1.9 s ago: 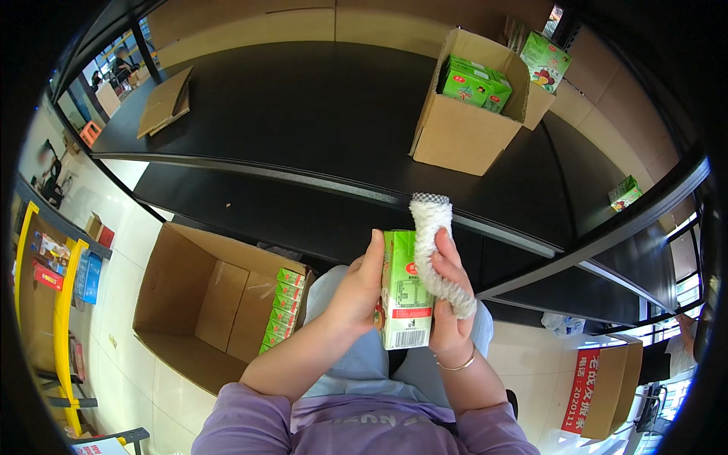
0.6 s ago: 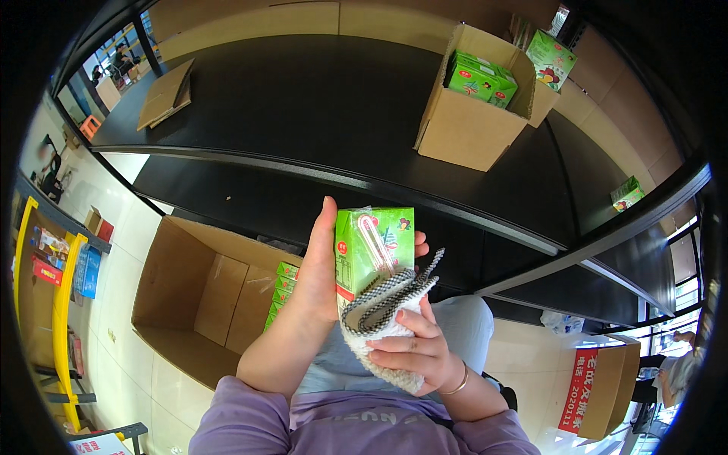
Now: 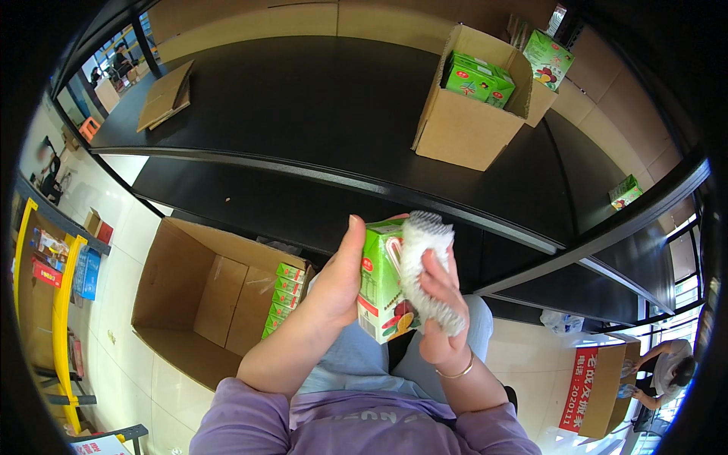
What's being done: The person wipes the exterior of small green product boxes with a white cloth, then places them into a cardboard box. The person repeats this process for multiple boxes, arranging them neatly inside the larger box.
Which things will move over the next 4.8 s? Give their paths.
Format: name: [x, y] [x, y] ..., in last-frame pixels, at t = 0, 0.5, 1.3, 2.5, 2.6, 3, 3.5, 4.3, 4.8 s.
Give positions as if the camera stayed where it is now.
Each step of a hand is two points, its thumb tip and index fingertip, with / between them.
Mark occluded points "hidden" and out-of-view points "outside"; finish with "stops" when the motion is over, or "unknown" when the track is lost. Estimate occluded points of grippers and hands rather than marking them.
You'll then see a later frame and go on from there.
green drink carton: [383, 282] [391, 276] [382, 259] [371, 273] [371, 277] [390, 302] [415, 292] [424, 292] [426, 293]
white cloth: [427, 267] [434, 251] [394, 326] [424, 312] [428, 314] [426, 345] [439, 335] stops
left hand: [349, 215]/[409, 223] [390, 238]/[390, 223] [337, 212]/[390, 222] [318, 215]/[379, 221] [314, 217]/[380, 225] [353, 246]/[421, 244] [397, 247]/[405, 216] [417, 303]/[419, 223] [425, 314]/[424, 232]
right hand: [417, 310]/[415, 280] [431, 287]/[433, 239] [369, 349]/[351, 348] [416, 333]/[424, 306] [416, 333]/[425, 298] [423, 335]/[396, 281] [427, 315]/[411, 273] [436, 307]/[427, 275] [436, 310]/[430, 278]

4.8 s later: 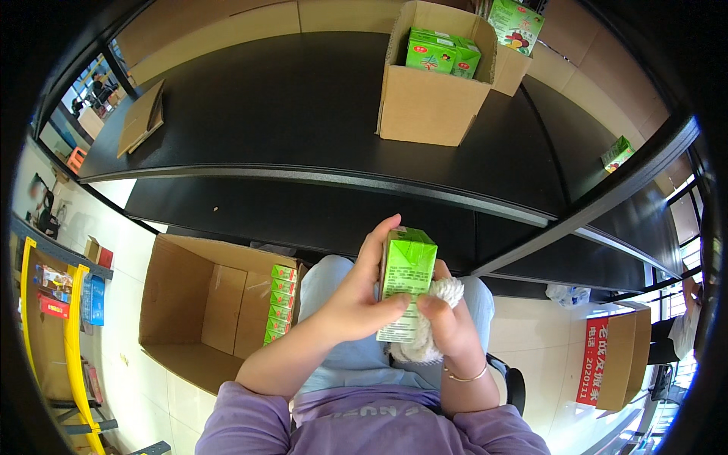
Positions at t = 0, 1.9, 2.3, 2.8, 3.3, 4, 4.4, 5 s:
green drink carton: [406, 281] [420, 283] [437, 269] [419, 273] [404, 289] [407, 291] [408, 295] [411, 279]
white cloth: [430, 325] [449, 321] [454, 310] [443, 316] [439, 326] [445, 329] [447, 327] [455, 301]
left hand: [406, 303]/[396, 218] [411, 325]/[428, 240] [424, 318]/[419, 257] [400, 311]/[404, 245] [379, 327]/[396, 263] [383, 327]/[402, 269] [384, 325]/[402, 267] [391, 310]/[400, 257]
right hand: [418, 298]/[411, 265] [414, 322]/[439, 254] [410, 304]/[464, 253] [432, 310]/[462, 257] [413, 322]/[435, 262] [421, 318]/[440, 266] [421, 320]/[438, 267] [429, 301]/[438, 260]

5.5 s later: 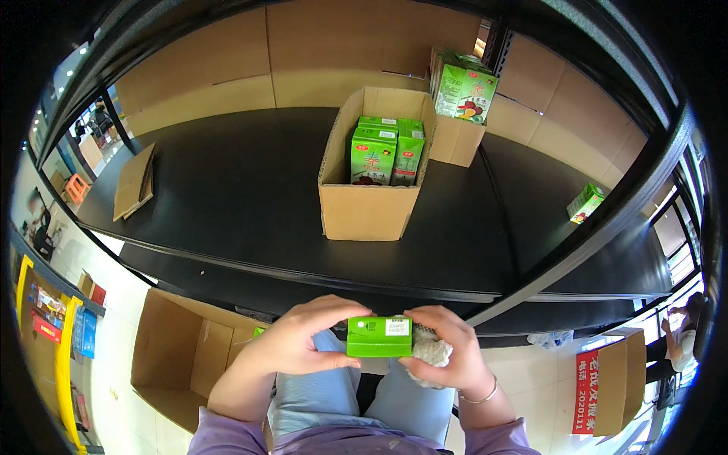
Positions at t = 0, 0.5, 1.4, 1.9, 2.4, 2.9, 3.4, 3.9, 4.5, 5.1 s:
green drink carton: [380, 337] [364, 217] [384, 116] [407, 116] [414, 137] [408, 159] [410, 161] [405, 161] hidden hidden
white cloth: [430, 351] [470, 249] [480, 161] [466, 157] [466, 175] [455, 188] [449, 193] [450, 198] [439, 195] [433, 193]
left hand: [357, 367]/[370, 315] [352, 239]/[363, 157] [411, 159]/[395, 73] [414, 151]/[412, 94] [410, 170]/[408, 120] [396, 176]/[400, 137] [394, 173]/[397, 142] [398, 166]/[403, 132] [359, 178]/[363, 180] [349, 176]/[353, 180]
right hand: [404, 362]/[410, 316] [430, 251]/[437, 180] [431, 137]/[426, 81] [430, 141]/[438, 91] [435, 165]/[436, 118] [426, 179]/[434, 154] [428, 167]/[431, 153] [418, 170]/[419, 149] [406, 180]/[406, 169] [405, 176]/[404, 163]

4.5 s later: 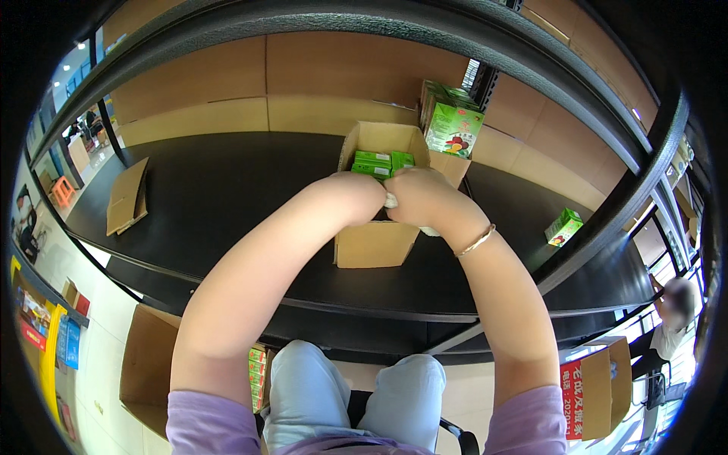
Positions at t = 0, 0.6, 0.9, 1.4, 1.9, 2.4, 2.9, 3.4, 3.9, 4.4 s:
white cloth: [428, 229] [422, 226] [431, 229] [439, 253] stops
small open cardboard box: [378, 221] [378, 221] [378, 221] [382, 209] [382, 209] [384, 209] [383, 209] [383, 205] [377, 211] [376, 212]
left hand: [354, 210]/[356, 212] [343, 208]/[346, 211] [350, 207]/[363, 208] [360, 152]/[363, 149] [354, 161]/[365, 151] [351, 162]/[363, 149] [348, 152]/[364, 146] [364, 144]/[365, 123] [352, 150]/[354, 125] [357, 162]/[358, 134]
right hand: [397, 214]/[397, 202] [396, 209]/[395, 196] [391, 209]/[389, 190] [429, 168]/[441, 174] [399, 158]/[391, 157] [394, 164]/[389, 158] [390, 158]/[381, 152] [417, 167]/[414, 142] [421, 188]/[417, 162] [400, 170]/[397, 149]

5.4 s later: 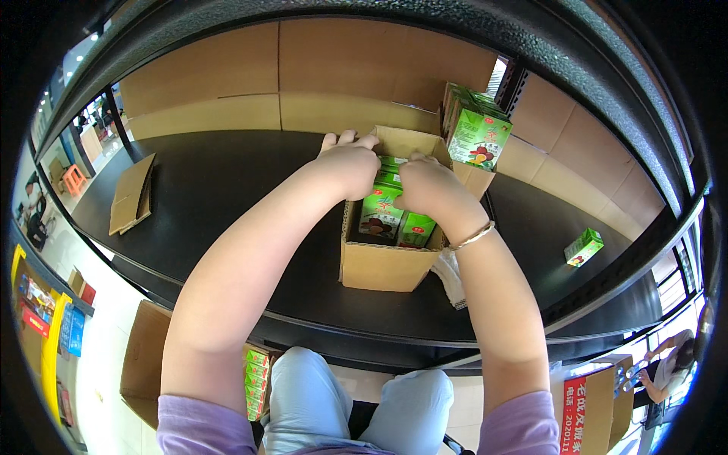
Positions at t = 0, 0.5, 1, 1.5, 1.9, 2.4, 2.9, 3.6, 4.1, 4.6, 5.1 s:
left hand: [362, 185]/[368, 174] [392, 193]/[390, 178] [403, 219]/[399, 203] [397, 216]/[395, 201] [365, 187]/[346, 169] [382, 211]/[373, 203] [389, 216]/[378, 202] [175, 341]/[196, 338] [231, 445]/[225, 441] [245, 452]/[233, 444] [248, 448]/[242, 441]
right hand: [408, 192]/[409, 179] [435, 211]/[434, 178] [427, 222]/[432, 202] [429, 216]/[430, 198] [422, 224]/[422, 196] [438, 214]/[424, 195] [436, 213]/[457, 179] [439, 385]/[437, 377] [306, 398]/[300, 388] [234, 422]/[238, 415] [253, 449]/[247, 435]

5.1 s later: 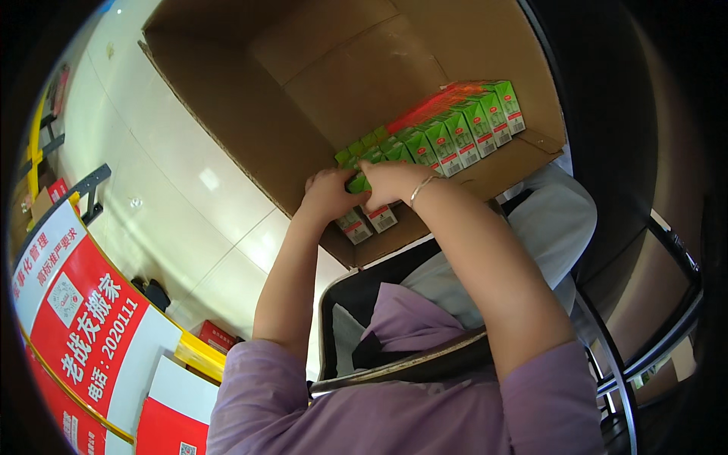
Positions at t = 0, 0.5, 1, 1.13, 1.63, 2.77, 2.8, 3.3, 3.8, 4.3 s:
green drink carton: [375, 207] [378, 202] [408, 164] [443, 165] [565, 215] [664, 378] [667, 375] [678, 350] stops
left hand: [363, 198]/[351, 173] [366, 190]/[349, 170] [387, 176]/[388, 149] [421, 185]/[423, 150] [531, 238]/[542, 177] [656, 372]/[678, 358] [660, 369]/[681, 357] [675, 340]/[688, 334] [643, 380]/[651, 378] [654, 365]/[661, 353]
right hand: [375, 209]/[368, 169] [373, 205]/[364, 165] [441, 179]/[390, 126] [480, 189]/[430, 127] [550, 239]/[554, 172] [652, 372]/[663, 375] [655, 369]/[665, 373] [662, 354]/[672, 354] [653, 367]/[660, 376] [652, 350]/[653, 353]

